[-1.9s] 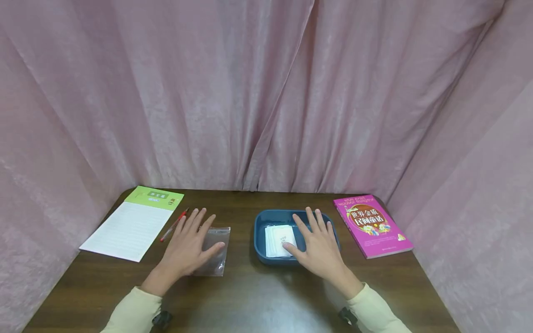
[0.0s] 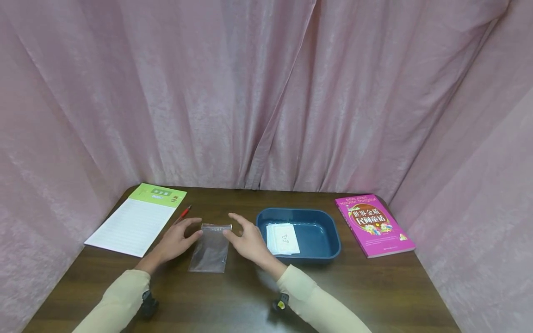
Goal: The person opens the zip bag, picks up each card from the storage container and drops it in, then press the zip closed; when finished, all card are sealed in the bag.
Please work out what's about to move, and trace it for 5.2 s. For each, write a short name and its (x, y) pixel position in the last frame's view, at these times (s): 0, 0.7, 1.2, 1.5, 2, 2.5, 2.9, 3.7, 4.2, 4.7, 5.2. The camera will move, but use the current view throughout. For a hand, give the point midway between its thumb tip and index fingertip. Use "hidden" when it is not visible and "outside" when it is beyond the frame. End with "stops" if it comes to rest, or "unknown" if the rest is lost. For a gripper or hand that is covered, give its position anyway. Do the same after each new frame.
clear plastic zip bag: (212, 248) (212, 248) (211, 248) (211, 248) (214, 249) (208, 250) (208, 243) (230, 242) (256, 246) (272, 256) (271, 264)
left hand: (200, 225) (203, 225) (201, 224) (203, 226) (203, 229) (199, 226) (195, 219) (216, 224) (242, 234) (261, 243) (264, 250)
right hand: (224, 221) (223, 224) (224, 225) (224, 226) (224, 227) (221, 227) (218, 219) (244, 224) (270, 230) (281, 242) (280, 262)

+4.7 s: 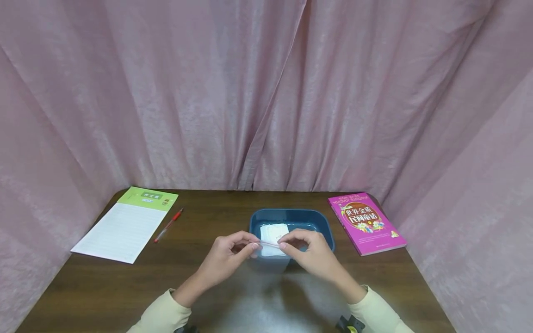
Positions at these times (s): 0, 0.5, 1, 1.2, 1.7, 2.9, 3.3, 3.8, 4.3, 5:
clear plastic zip bag: (268, 258) (267, 266) (262, 263) (261, 264) (259, 269) (257, 275) (257, 280) (256, 276) (253, 271) (252, 271)
left hand: (256, 245) (259, 252) (249, 245) (252, 253) (253, 256) (249, 265) (251, 264) (252, 266) (248, 266) (245, 269)
right hand: (276, 244) (275, 263) (271, 264) (266, 265) (260, 268) (259, 271) (255, 274) (254, 270) (256, 268) (258, 265)

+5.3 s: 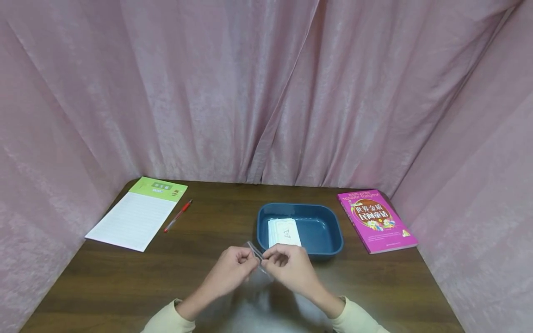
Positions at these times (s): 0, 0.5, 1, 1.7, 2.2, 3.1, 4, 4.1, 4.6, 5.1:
clear plastic zip bag: (259, 267) (262, 268) (258, 267) (256, 270) (257, 268) (260, 266) (253, 254) (253, 254) (250, 249) (251, 249)
left hand: (253, 266) (245, 273) (247, 254) (246, 252) (246, 253) (248, 251) (238, 236) (237, 235) (233, 231) (235, 230)
right hand: (260, 261) (273, 253) (263, 260) (263, 257) (263, 255) (265, 247) (284, 233) (288, 232) (295, 222) (292, 220)

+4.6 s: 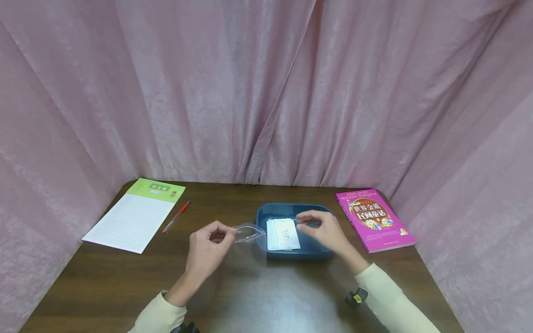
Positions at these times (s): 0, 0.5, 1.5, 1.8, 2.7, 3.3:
white paper card with writing: (286, 233) (286, 233) (286, 234) (286, 234) (291, 235) (297, 222)
right hand: (294, 222) (290, 220) (286, 224) (286, 225) (297, 220) (305, 211)

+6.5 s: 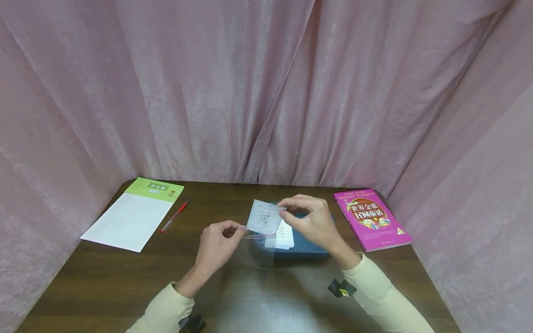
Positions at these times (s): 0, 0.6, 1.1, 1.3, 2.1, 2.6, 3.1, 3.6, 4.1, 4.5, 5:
white paper card with writing: (265, 218) (261, 223) (260, 224) (259, 227) (255, 234) (254, 235) (256, 235) (254, 237) (252, 240) (254, 242) (255, 249)
right hand: (276, 210) (272, 213) (271, 214) (269, 218) (264, 227) (263, 228) (265, 228) (264, 229) (265, 229) (261, 233) (260, 237)

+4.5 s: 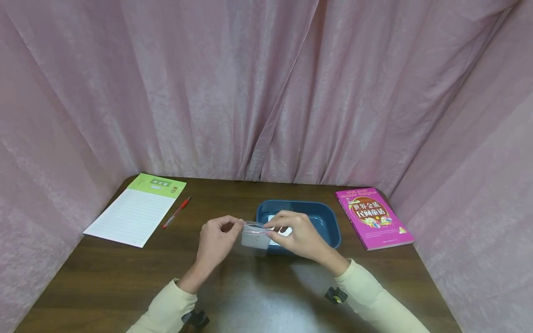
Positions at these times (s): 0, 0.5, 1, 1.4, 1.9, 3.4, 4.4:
white paper card with writing: (256, 240) (256, 247) (260, 247) (259, 246) (252, 244) (245, 241) (245, 243)
right hand: (263, 231) (262, 235) (268, 229) (268, 230) (283, 218) (285, 220) (291, 216)

